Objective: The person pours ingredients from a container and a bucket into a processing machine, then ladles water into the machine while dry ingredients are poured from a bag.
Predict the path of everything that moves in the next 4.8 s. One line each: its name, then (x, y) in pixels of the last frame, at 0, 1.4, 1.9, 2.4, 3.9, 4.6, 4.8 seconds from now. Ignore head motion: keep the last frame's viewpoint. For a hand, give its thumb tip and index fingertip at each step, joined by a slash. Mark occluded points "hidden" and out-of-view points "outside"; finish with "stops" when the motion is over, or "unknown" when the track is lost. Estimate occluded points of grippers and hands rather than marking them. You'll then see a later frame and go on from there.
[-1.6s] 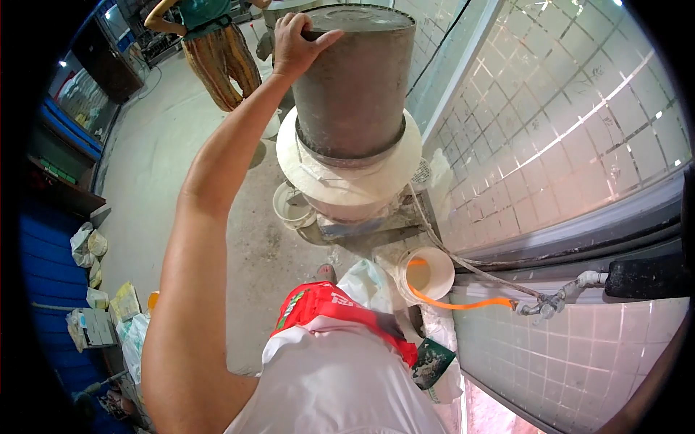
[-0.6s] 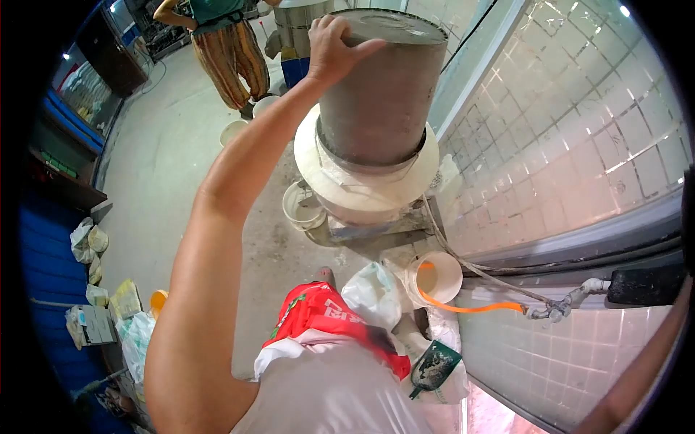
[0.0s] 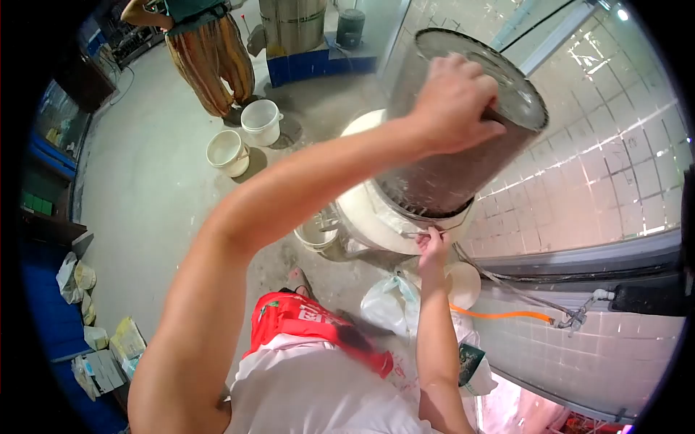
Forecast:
large grey bucket: (456, 132) (287, 76) (305, 107) (265, 105) stops
cream plastic bucket: (228, 153) (228, 153) (228, 153) (228, 153) (316, 35) (326, 35) (320, 34)
left hand: (499, 125)/(487, 103) (241, 129)/(249, 134) (202, 155)/(202, 158) (209, 163)/(208, 169) outside/(304, 1) outside outside
right hand: (432, 229)/(434, 229) (273, 17)/(278, 20) (296, 79)/(295, 79) (240, 132)/(244, 128) (321, 75)/(321, 74) (323, 72)/(323, 72) (316, 75)/(317, 75)

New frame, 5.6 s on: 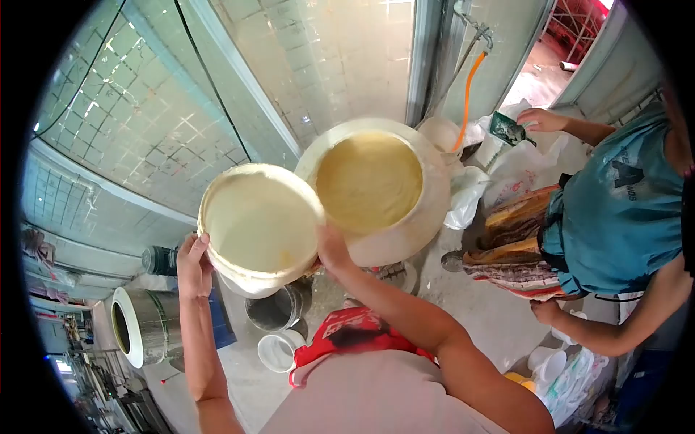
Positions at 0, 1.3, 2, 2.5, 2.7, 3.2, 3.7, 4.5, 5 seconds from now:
cream plastic bucket: (262, 228) (289, 270) (290, 270) (297, 266) (293, 262) (293, 254) (301, 251) (312, 255) (310, 256)
left hand: (203, 232)/(208, 237) (230, 291)/(235, 291) (230, 292)/(236, 292) (236, 282)/(241, 283) (233, 277)/(238, 281) (239, 263)/(244, 264) (263, 234)/(260, 235) (273, 235)/(269, 239) (276, 236)/(271, 240)
right hand: (317, 226)/(309, 220) (346, 258)/(335, 252) (350, 261)/(337, 253) (355, 258)/(343, 257) (351, 256)/(337, 255) (347, 248)/(337, 252) (358, 243)/(345, 248) (366, 249)/(354, 254) (364, 249)/(354, 253)

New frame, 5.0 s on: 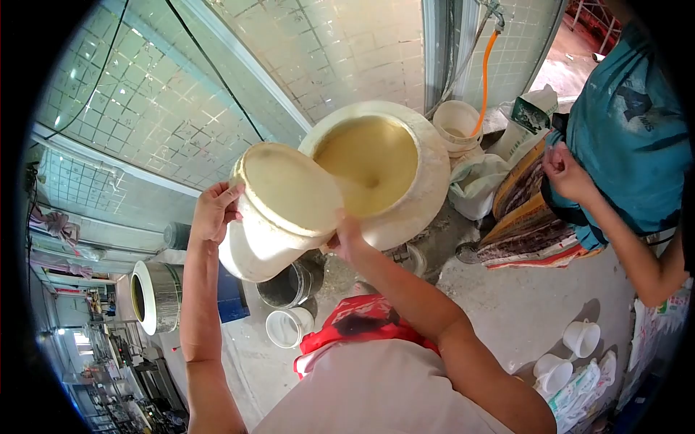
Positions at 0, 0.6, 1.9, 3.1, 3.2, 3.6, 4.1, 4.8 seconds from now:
left hand: (240, 184)/(240, 189) (240, 182)/(241, 188) (239, 179)/(240, 184) (240, 175)/(239, 183) (241, 174)/(239, 182) (241, 172)/(238, 180) (243, 169)/(239, 178) (246, 166)/(241, 174)
right hand: (336, 208)/(327, 213) (334, 209)/(324, 214) (329, 209)/(319, 212) (325, 210)/(316, 211) (327, 210)/(317, 211) (325, 210)/(314, 212) stops

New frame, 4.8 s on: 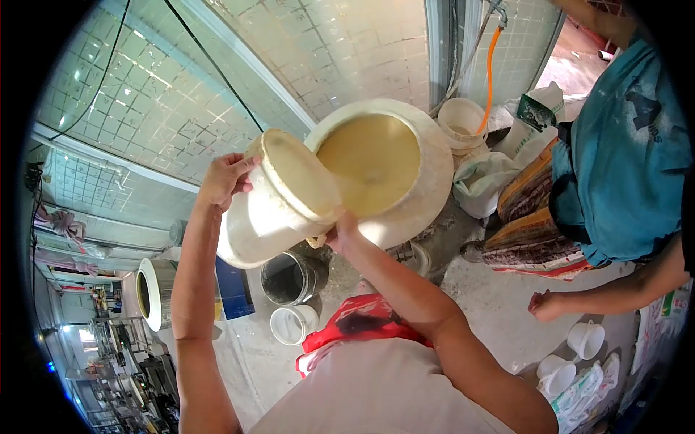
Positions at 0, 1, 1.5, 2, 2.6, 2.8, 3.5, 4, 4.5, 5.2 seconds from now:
cream plastic bucket: (278, 199) (275, 194) (273, 191) (275, 187) (281, 183) (236, 242) (294, 370) (323, 354) stops
green plastic water ladle: hidden hidden hidden hidden hidden hidden (260, 221) (275, 218) (270, 209) (268, 206)
left hand: (257, 157)/(252, 165) (263, 149)/(257, 156) (267, 144)/(262, 150) (284, 140)/(279, 143) (255, 138)/(253, 158) (175, 267)/(184, 268) (303, 385)/(310, 383) (338, 359)/(343, 353) (314, 370)/(322, 372) (278, 351)/(285, 354)
right hand: (333, 204)/(322, 204) (330, 207)/(317, 206) (327, 206)/(315, 204) (329, 210)/(316, 206) (341, 202)/(328, 201) (291, 239)/(288, 228) (289, 284)/(294, 273) (310, 217)/(309, 209) (298, 220)/(302, 216) (293, 224)/(296, 217)

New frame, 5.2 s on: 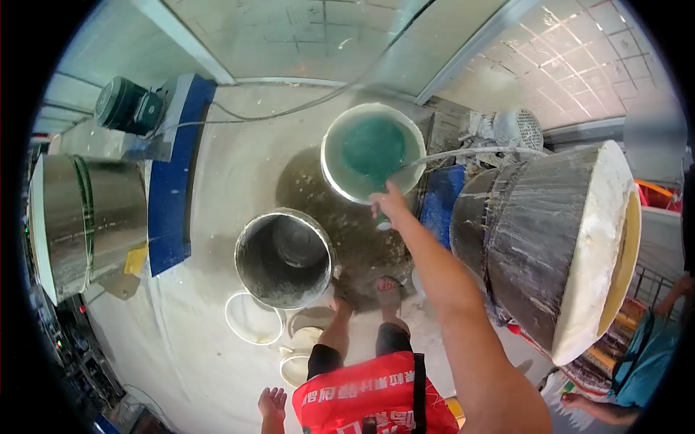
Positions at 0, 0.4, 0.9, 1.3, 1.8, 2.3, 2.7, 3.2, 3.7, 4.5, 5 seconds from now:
green plastic water ladle: (374, 153) (474, 155) hidden hidden hidden hidden hidden hidden hidden (431, 172) (359, 142)
left hand: (265, 390)/(270, 388) (242, 377)/(246, 374) (239, 381)/(244, 371) (271, 403)/(272, 396) (259, 403)/(261, 397) (282, 397)/(284, 391) (280, 406)/(281, 398) (284, 410)/(284, 402) (292, 406)/(292, 402) (249, 408)/(249, 402) (260, 397)/(257, 392)
right hand: (374, 198)/(378, 184) (405, 253)/(412, 213) unknown

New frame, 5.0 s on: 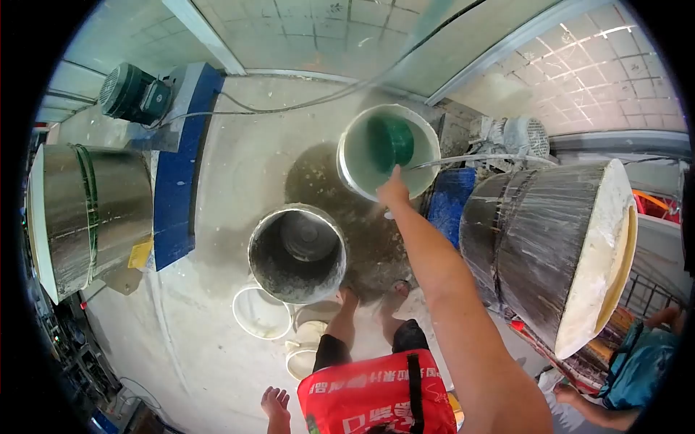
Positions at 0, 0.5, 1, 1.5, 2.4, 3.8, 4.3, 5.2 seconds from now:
green plastic water ladle: (391, 144) (396, 151) (487, 195) hidden (641, 323) (661, 327) (613, 332) (409, 151)
left hand: (274, 392)/(271, 387) (273, 384)/(269, 378) (276, 393)/(269, 383) (297, 411)/(297, 405) (309, 410)/(308, 407) (305, 408)/(304, 403) (296, 411)/(296, 408) (263, 391)/(260, 384)
right hand: (382, 189)/(402, 167) (391, 192)/(394, 182) (476, 297)/(471, 247) (627, 399)/(634, 375) (618, 367)/(623, 345) (625, 378)/(649, 360) (555, 416)/(573, 362) (393, 197)/(416, 178)

